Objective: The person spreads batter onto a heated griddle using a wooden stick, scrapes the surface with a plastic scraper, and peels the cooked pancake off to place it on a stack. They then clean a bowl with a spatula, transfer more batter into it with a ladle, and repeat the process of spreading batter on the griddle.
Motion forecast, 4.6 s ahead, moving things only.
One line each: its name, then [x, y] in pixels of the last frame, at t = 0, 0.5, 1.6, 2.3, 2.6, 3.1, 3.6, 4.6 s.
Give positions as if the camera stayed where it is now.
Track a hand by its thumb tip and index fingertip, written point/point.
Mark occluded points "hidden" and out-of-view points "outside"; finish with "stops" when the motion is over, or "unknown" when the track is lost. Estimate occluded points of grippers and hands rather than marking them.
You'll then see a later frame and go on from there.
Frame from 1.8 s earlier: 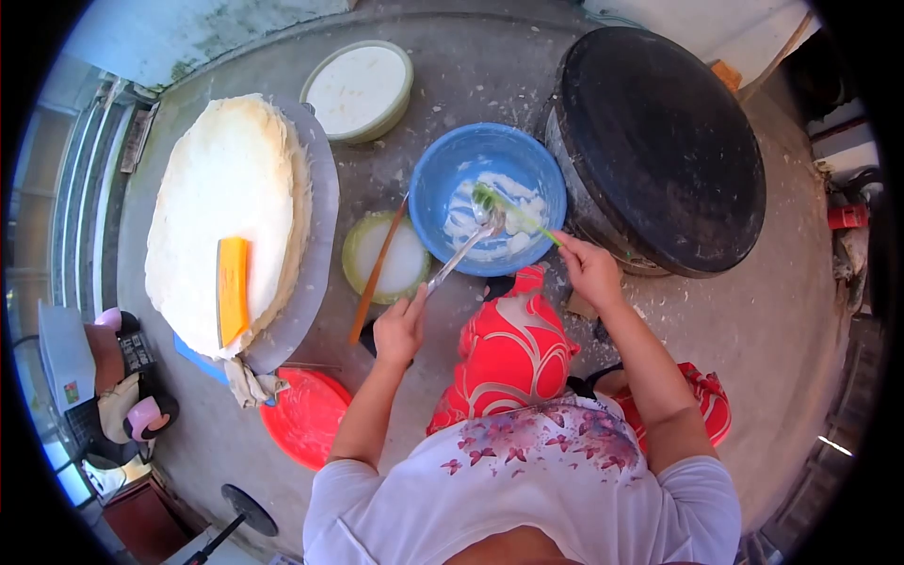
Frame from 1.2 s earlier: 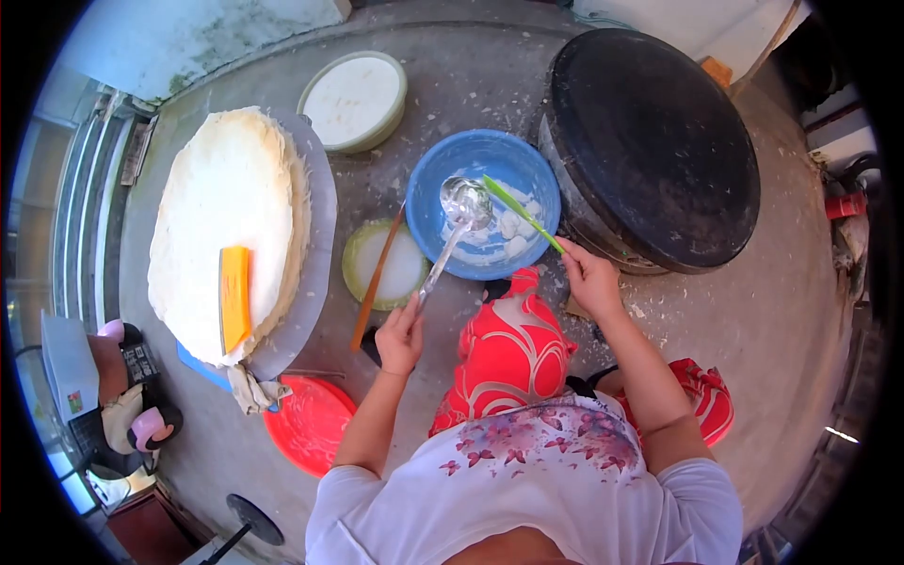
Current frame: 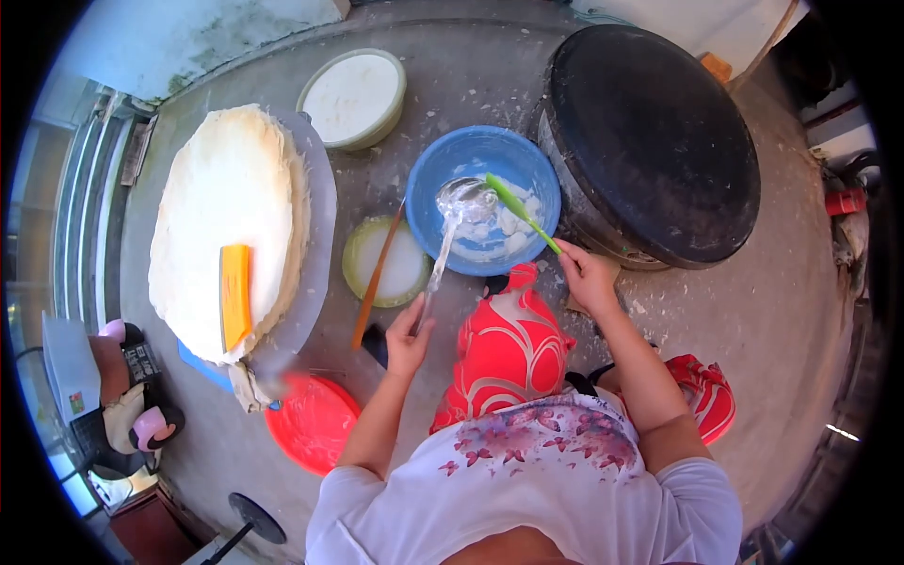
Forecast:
blue plastic basin: [483, 201] [483, 201] [476, 198] [524, 243] [621, 311] [636, 295] [649, 304] [658, 312]
green spatula: [530, 220] [523, 236] [528, 243] [701, 181] [756, 237] [740, 253] [607, 322] [674, 371]
metal ladle: [446, 243] [397, 307] [398, 322] stops
left hand: [430, 319]/[420, 295] [414, 351]/[411, 338] [473, 255]/[477, 251] [456, 363]/[436, 332] [505, 385]/[487, 348] [511, 371]/[493, 334] [517, 372]/[507, 336] [521, 377]/[509, 339]
right hand: [562, 258]/[558, 244] [536, 263]/[527, 255] [558, 271]/[557, 267] [761, 257]/[751, 222] [802, 294]/[793, 254] [780, 302]/[770, 274] [680, 319]/[656, 301] [719, 379]/[716, 372]

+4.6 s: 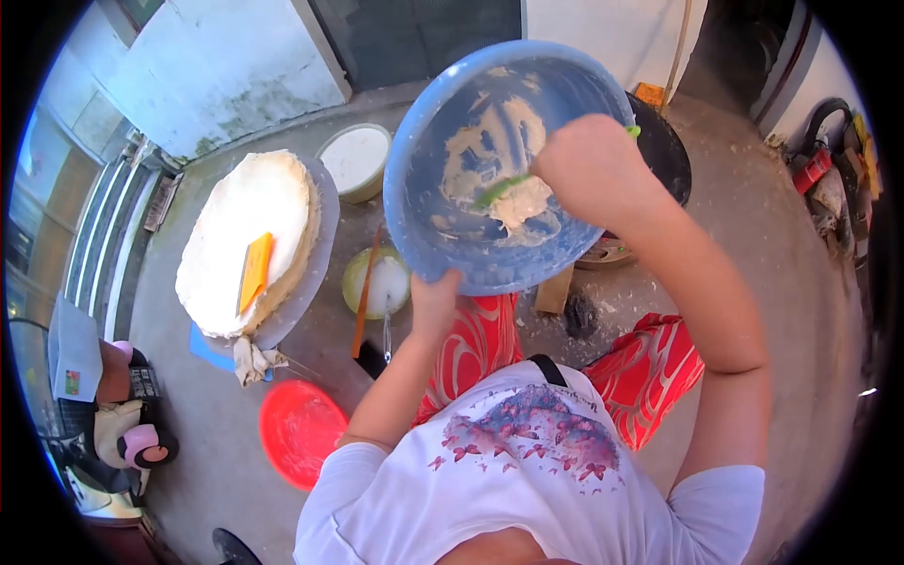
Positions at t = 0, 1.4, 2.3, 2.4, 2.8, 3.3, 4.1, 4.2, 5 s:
green spatula: [520, 181] [504, 192] [580, 101] [580, 113] [593, 117] [584, 170] [585, 139] [570, 189] [596, 127]
right hand: [563, 181]/[562, 182] [547, 185]/[539, 184] [623, 121]/[619, 120] [616, 122]/[614, 122] [632, 132]/[631, 132] [620, 172]/[620, 173] [620, 155]/[611, 149] [603, 189]/[599, 186] [635, 153]/[627, 143]

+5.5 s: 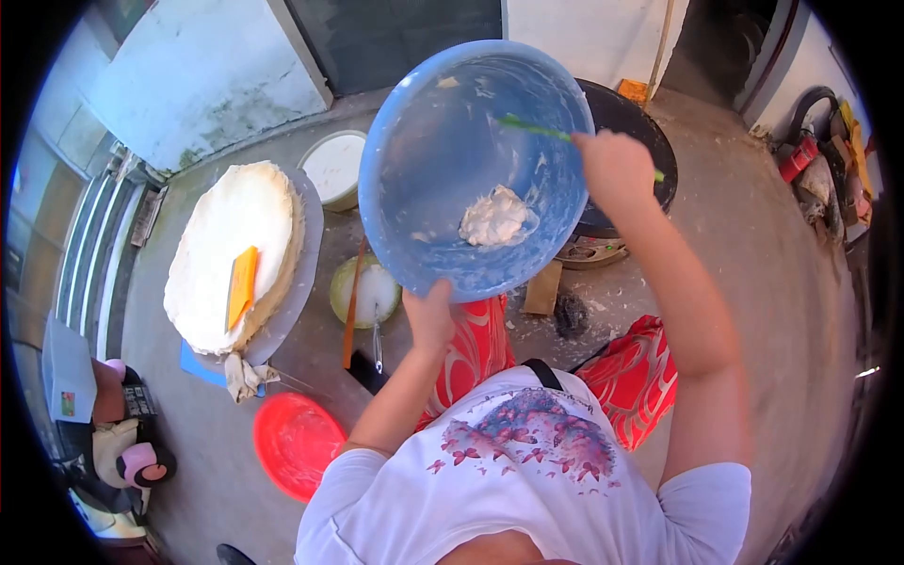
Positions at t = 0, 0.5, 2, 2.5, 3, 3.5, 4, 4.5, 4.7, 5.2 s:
blue plastic basin: [476, 171] [485, 175] [547, 96] [581, 81] [575, 92] [568, 107] [553, 119] [455, 116] [421, 130] [387, 130]
green spatula: [562, 136] [584, 177] [640, 150] [654, 113] [644, 109] [649, 127] [661, 146] [582, 120] [511, 138] [463, 127]
pale green basin of batter: [333, 169] [333, 169] [333, 169] [338, 157] [341, 158] [384, 168] [432, 210] [420, 201] [413, 195] [381, 169]
left hand: [447, 281]/[426, 254] [449, 286]/[426, 262] [390, 185]/[406, 193] [342, 183]/[351, 189] [353, 177]/[358, 183] [414, 197]/[414, 199] [455, 255]/[461, 259] [414, 205]/[442, 198] [416, 232]/[416, 215] [371, 251]/[358, 235]
right hand: [587, 157]/[588, 156] [613, 218]/[597, 197] [611, 168]/[612, 172] [642, 138]/[637, 138] [634, 139]/[630, 140] [633, 158]/[627, 160] [636, 177]/[636, 180] [553, 173]/[555, 171] [525, 180]/[530, 177] [518, 135]/[503, 128]

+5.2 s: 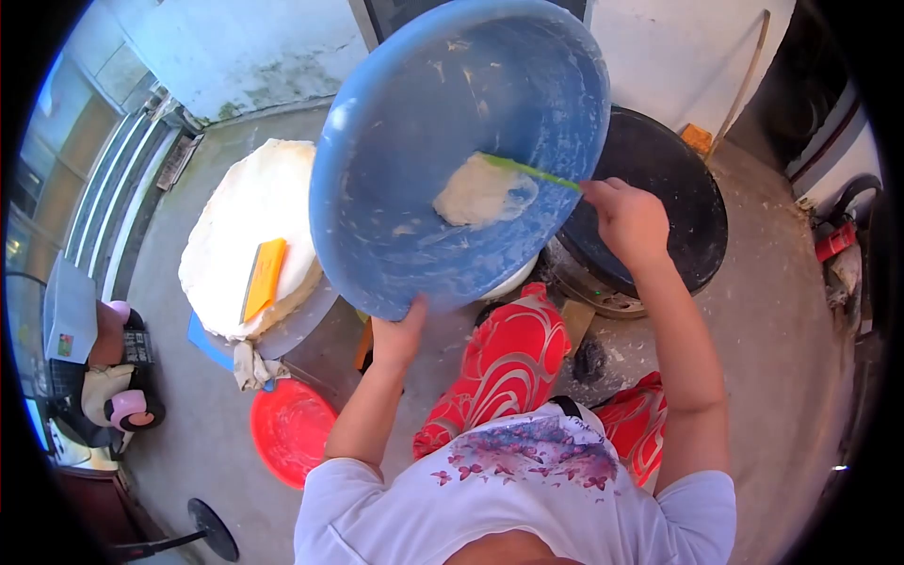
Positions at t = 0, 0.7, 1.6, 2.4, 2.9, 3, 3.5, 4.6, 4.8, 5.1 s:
blue plastic basin: [460, 158] [464, 173] [347, 125] [409, 151] [408, 158] [415, 157] [323, 169] [404, 166] stops
green spatula: [548, 178] [489, 265] [532, 196] [481, 192] [443, 256] [440, 252] [492, 232] [469, 193] [478, 183] [462, 184]
left hand: [419, 295]/[407, 272] [438, 297]/[421, 271] [359, 234]/[310, 217] [399, 262]/[375, 244] [405, 274]/[382, 258] [407, 272]/[383, 256] [359, 267]/[333, 257] [393, 280]/[377, 267] [402, 290]/[373, 269] [400, 296]/[370, 273]
right hand: [606, 204]/[591, 191] [523, 273]/[516, 273] [556, 208]/[552, 198] [537, 217]/[519, 197] [485, 268]/[470, 266] [484, 262]/[468, 262] [524, 268]/[514, 248] [517, 223]/[504, 204] [520, 224]/[507, 204] [511, 233]/[493, 210]

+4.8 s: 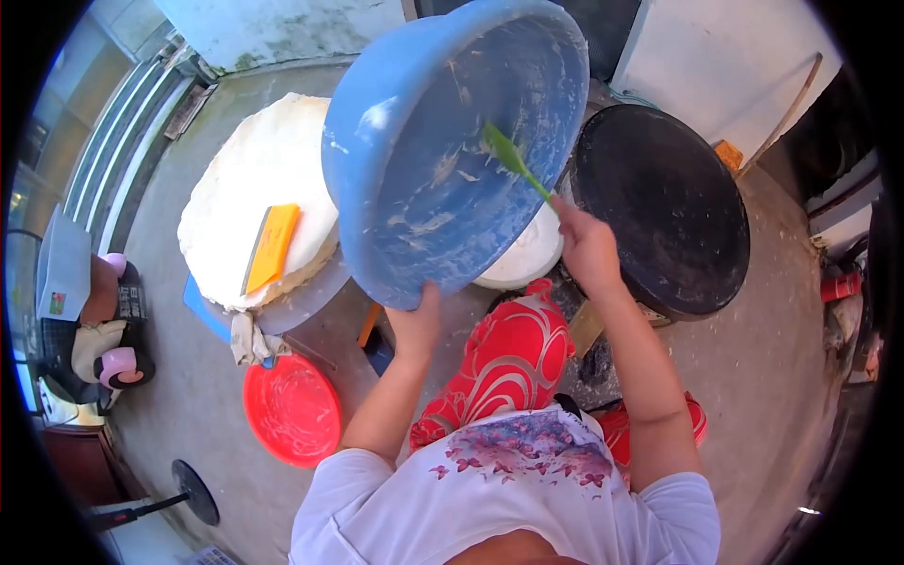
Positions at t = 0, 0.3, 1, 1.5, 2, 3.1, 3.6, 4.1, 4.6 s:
blue plastic basin: [453, 148] [447, 146] [453, 151] [432, 156] [438, 157] [338, 165] [360, 162] [402, 161] [435, 171]
green spatula: [528, 175] [516, 175] [489, 217] [486, 228] [514, 203] [537, 255] [552, 259] [544, 198] [498, 227]
left hand: [432, 283]/[400, 255] [429, 289]/[398, 261] [418, 294]/[393, 268] [415, 297]/[398, 278] [416, 306]/[385, 280] [368, 283]/[343, 269] [382, 292]/[346, 269] [399, 290]/[373, 269] [409, 301]/[390, 283]
right hand: [568, 227]/[557, 203] [562, 238]/[547, 211] [566, 262]/[542, 231] [557, 268]/[536, 239] [563, 258]/[545, 230] [558, 282]/[554, 264] [568, 288]/[567, 271] [581, 256]/[577, 233] [551, 268]/[535, 239]

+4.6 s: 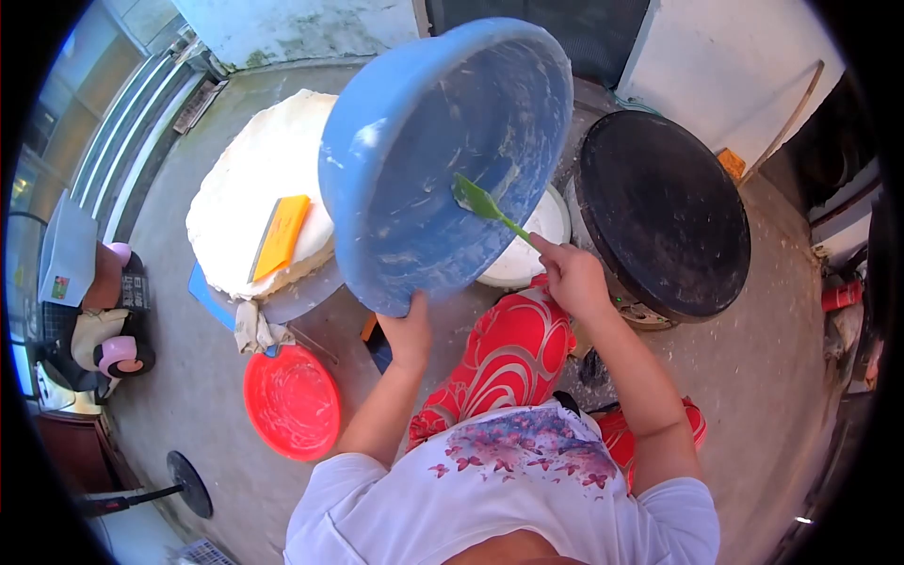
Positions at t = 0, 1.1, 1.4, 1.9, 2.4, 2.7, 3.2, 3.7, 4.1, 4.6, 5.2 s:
blue plastic basin: [445, 164] [444, 163] [439, 166] [423, 160] [425, 166] [425, 166] [417, 170] [127, 326] [217, 445] [273, 410] [261, 384]
green spatula: [504, 220] [500, 212] [528, 171] [490, 204] [543, 186] [494, 235] [509, 164] [550, 185] [558, 193] [555, 220] [536, 240]
left hand: [416, 288]/[399, 271] [419, 292]/[395, 267] [416, 293]/[389, 266] [410, 287]/[392, 268] [401, 292]/[382, 269] [405, 297]/[383, 273] [413, 303]/[383, 275] [204, 377]/[190, 367] [252, 441]/[252, 438] [313, 427]/[328, 423] [372, 368]/[374, 364]
right hand: [554, 261]/[540, 233] [553, 250]/[536, 223] [573, 235]/[557, 201] [529, 252]/[519, 240] [581, 235]/[576, 216] [535, 271]/[528, 250] [547, 234]/[546, 202] [573, 264]/[576, 233] [577, 266]/[579, 238] [580, 277]/[581, 254] [560, 277]/[562, 257]

